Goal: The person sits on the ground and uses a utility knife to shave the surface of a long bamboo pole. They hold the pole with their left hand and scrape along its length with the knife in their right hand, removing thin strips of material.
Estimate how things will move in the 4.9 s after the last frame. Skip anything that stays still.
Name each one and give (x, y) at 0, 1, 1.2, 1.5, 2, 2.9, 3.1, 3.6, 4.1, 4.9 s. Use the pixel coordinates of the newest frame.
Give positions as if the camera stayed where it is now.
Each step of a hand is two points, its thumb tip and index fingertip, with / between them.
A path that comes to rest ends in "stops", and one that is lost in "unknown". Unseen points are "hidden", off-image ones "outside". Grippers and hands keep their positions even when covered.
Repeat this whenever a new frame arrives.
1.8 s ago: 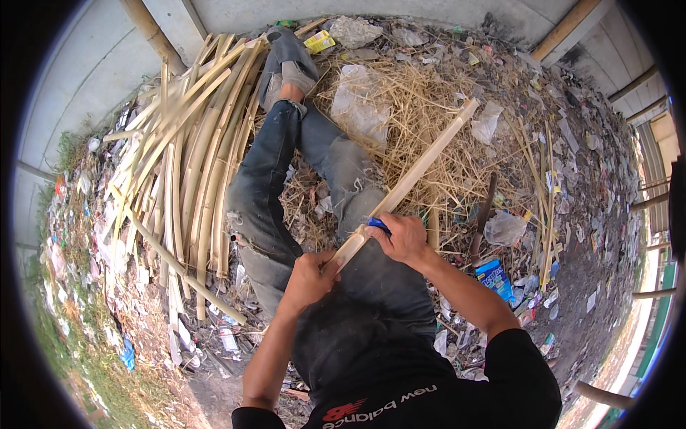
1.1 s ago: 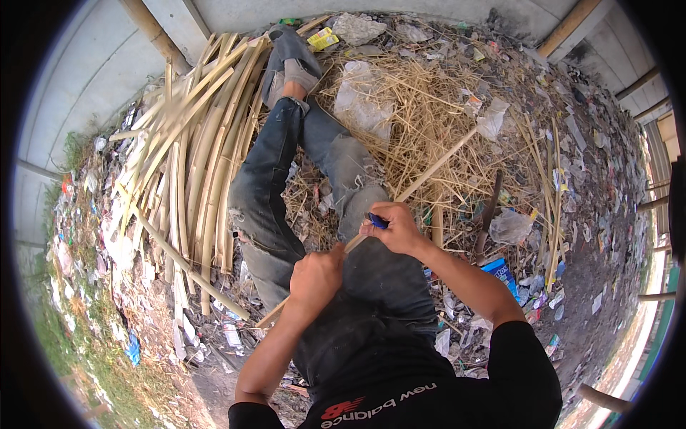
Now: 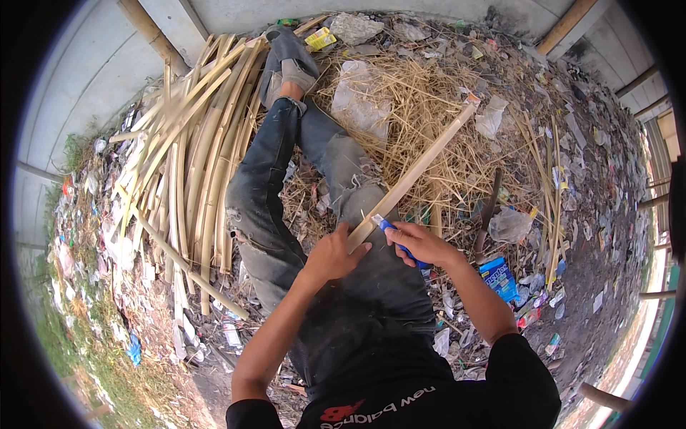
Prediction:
blue utility knife: (396, 237) (383, 257) (382, 259) (376, 259) (365, 249) (366, 252) (363, 247) (380, 250) (380, 254) (375, 265)
left hand: (358, 247)/(346, 234) (366, 244)/(366, 250) (365, 243)/(365, 249) (365, 243)/(363, 250) (362, 237)/(361, 248) (365, 242)/(360, 249) (361, 237)/(359, 246) (353, 240)/(353, 241) (350, 250)/(345, 252) (353, 259)/(351, 247)
right hand: (388, 233)/(389, 246) (372, 245)/(377, 265) (372, 247)/(378, 266) (367, 246)/(371, 264) (360, 240)/(356, 259) (363, 238)/(360, 259) (362, 236)/(355, 255) (370, 236)/(378, 258) (372, 246)/(384, 265) (367, 254)/(375, 275)

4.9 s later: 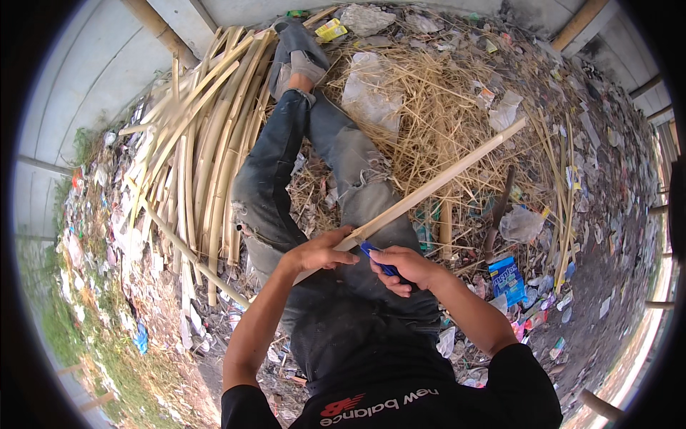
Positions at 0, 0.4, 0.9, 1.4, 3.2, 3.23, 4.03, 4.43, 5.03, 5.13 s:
long flat bamboo slat: (369, 228) (369, 229) (370, 228) (370, 227) (350, 220) (350, 220) (347, 216) (341, 218) (334, 213) (347, 205)
blue utility knife: (381, 262) (379, 261) (374, 261) (366, 257) (445, 161) (444, 161) (433, 151) (427, 165) (476, 133) (456, 140)
left hand: (359, 255)/(358, 242) (365, 249)/(355, 239) (360, 250)/(343, 251) (362, 241)/(350, 250) (286, 281)/(281, 299) (285, 280)/(280, 299) (270, 288)/(260, 296) (262, 288)/(256, 291) (255, 293)/(249, 301) (275, 283)/(267, 295)
right hand: (373, 250)/(381, 272) (367, 249)/(377, 271) (361, 248)/(373, 269) (362, 243)/(359, 266) (438, 142)/(442, 169) (438, 142)/(442, 170) (428, 150)/(434, 175) (428, 158)/(443, 172) (471, 130)/(476, 155) (447, 140)/(456, 163)

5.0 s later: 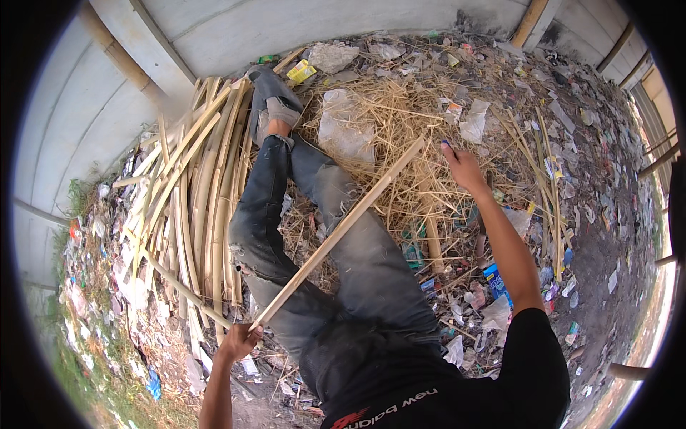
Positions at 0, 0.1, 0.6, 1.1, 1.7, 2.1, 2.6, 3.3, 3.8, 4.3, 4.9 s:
long flat bamboo slat: (327, 245) (338, 236) (360, 226) (353, 238) (362, 234) (359, 234) (358, 235) (344, 251) (341, 255) stops
blue utility knife: (449, 148) (430, 159) (368, 242) (373, 232) (369, 251) (382, 220) (398, 201) (423, 183) (433, 181) (471, 158) (461, 166)
left hand: (262, 327)/(257, 335) (279, 315)/(274, 327) (349, 255)/(338, 258) (342, 266)/(330, 269) (349, 263)/(338, 261) (346, 265)/(335, 265) (337, 274)/(326, 270) (297, 305)/(288, 306) (276, 317)/(269, 315) (257, 328)/(250, 325) (258, 333)/(251, 333)
right hand: (443, 147)/(453, 169) (421, 160)/(434, 180) (362, 243)/(385, 247) (367, 237)/(392, 244) (370, 239)/(395, 245) (375, 229)/(399, 240) (391, 206)/(413, 221) (407, 190)/(424, 211) (426, 178)/(439, 196) (458, 156)/(465, 178) (458, 163)/(465, 185)

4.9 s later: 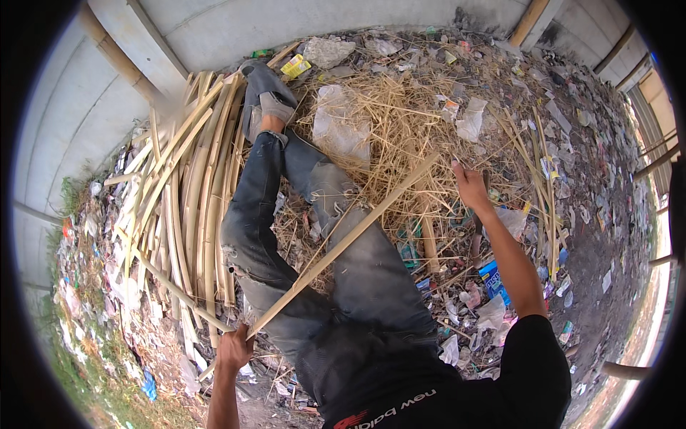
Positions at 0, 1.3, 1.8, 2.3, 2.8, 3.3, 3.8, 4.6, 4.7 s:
long flat bamboo slat: (329, 257) (353, 231) (350, 246) (328, 259) (337, 256) (347, 250) (353, 235) (353, 253) (347, 261)
blue utility knife: (457, 165) (367, 237) (439, 169) (431, 168) (422, 168) (388, 213) (375, 230) stops
left hand: (251, 335)/(244, 336) (346, 254)/(334, 260) (323, 280)/(312, 283) (252, 333)/(244, 335) (294, 308)/(284, 309) (315, 299)/(303, 300) (339, 265)/(331, 268) (329, 290)/(318, 295) (315, 312)/(304, 317)
right hand: (454, 163)/(461, 185) (361, 243)/(387, 248) (430, 168)/(447, 190) (473, 160)/(480, 177) (407, 170)/(421, 187) (366, 217)/(386, 230) (359, 241)/(380, 241) (365, 239)/(382, 249) (371, 231)/(388, 243)

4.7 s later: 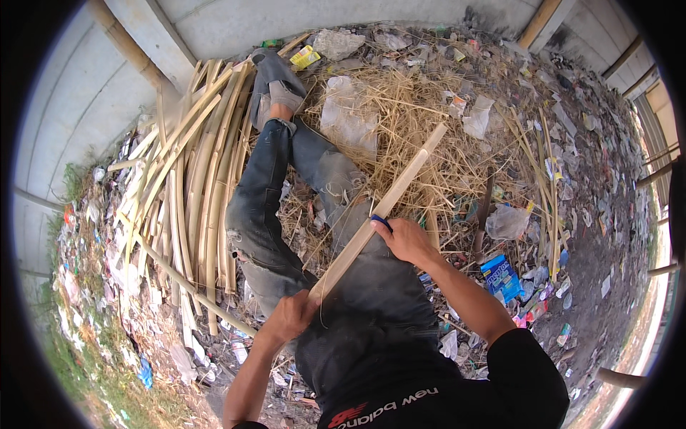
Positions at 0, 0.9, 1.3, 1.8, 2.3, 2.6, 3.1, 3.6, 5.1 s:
long flat bamboo slat: (352, 250) (354, 239) (343, 240) (342, 253) (340, 251) (334, 253) stops
blue utility knife: (382, 222) (380, 223) (389, 197) (387, 220) (421, 187) (413, 198) (416, 182) (402, 208) (415, 201)
left hand: (317, 301)/(306, 306) (321, 285)/(310, 290) (309, 288)/(296, 291) (294, 308)/(280, 309) (265, 324)/(253, 326) (251, 332)/(241, 334) (245, 335)/(240, 336) (244, 333)/(239, 333) (244, 328)/(238, 330)
right hand: (376, 222)/(392, 234) (375, 223)/(398, 234) (388, 199)/(411, 210) (386, 211)/(407, 224) (407, 196)/(428, 209) (411, 192)/(432, 202) (408, 186)/(428, 200) (391, 217)/(416, 220) (408, 207)/(428, 211)

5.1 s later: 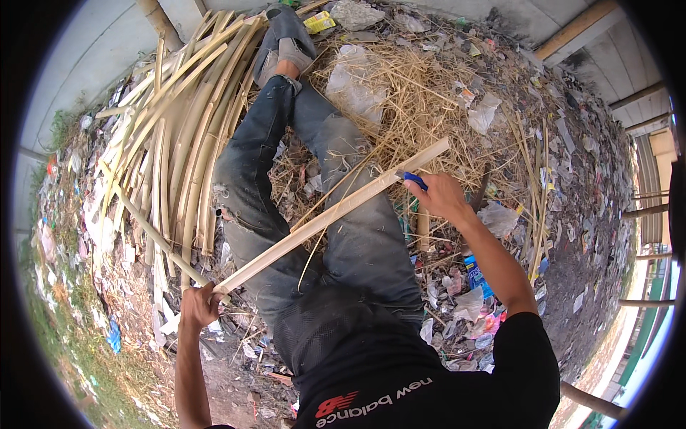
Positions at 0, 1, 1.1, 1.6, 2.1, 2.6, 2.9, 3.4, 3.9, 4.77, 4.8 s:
long flat bamboo slat: (317, 224) (316, 219) (317, 221) (313, 216) (312, 219) (312, 219) (312, 218) (331, 206) (339, 201) (355, 193) (355, 192)
blue utility knife: (415, 180) (442, 152) (423, 169) (490, 141) (473, 130) (440, 149) (420, 152) (390, 166) (372, 175) (372, 183) (372, 183)
left hand: (219, 293)/(212, 295) (218, 290)/(207, 297) (217, 290)/(206, 297) (212, 298)/(204, 303) (210, 296)/(203, 299) (211, 296)/(203, 299) (211, 296)/(204, 300) (246, 278)/(238, 279) (284, 260)/(275, 261) (347, 209)/(334, 214) (348, 208)/(335, 213)
right hand: (407, 184)/(426, 192) (432, 155)/(449, 174) (416, 169)/(436, 185) (479, 138)/(481, 153) (459, 127)/(465, 130) (434, 145)/(435, 155) (415, 149)/(418, 176) (388, 165)/(395, 190) (369, 174)/(382, 198) (366, 180)/(384, 206) (366, 181)/(384, 206)

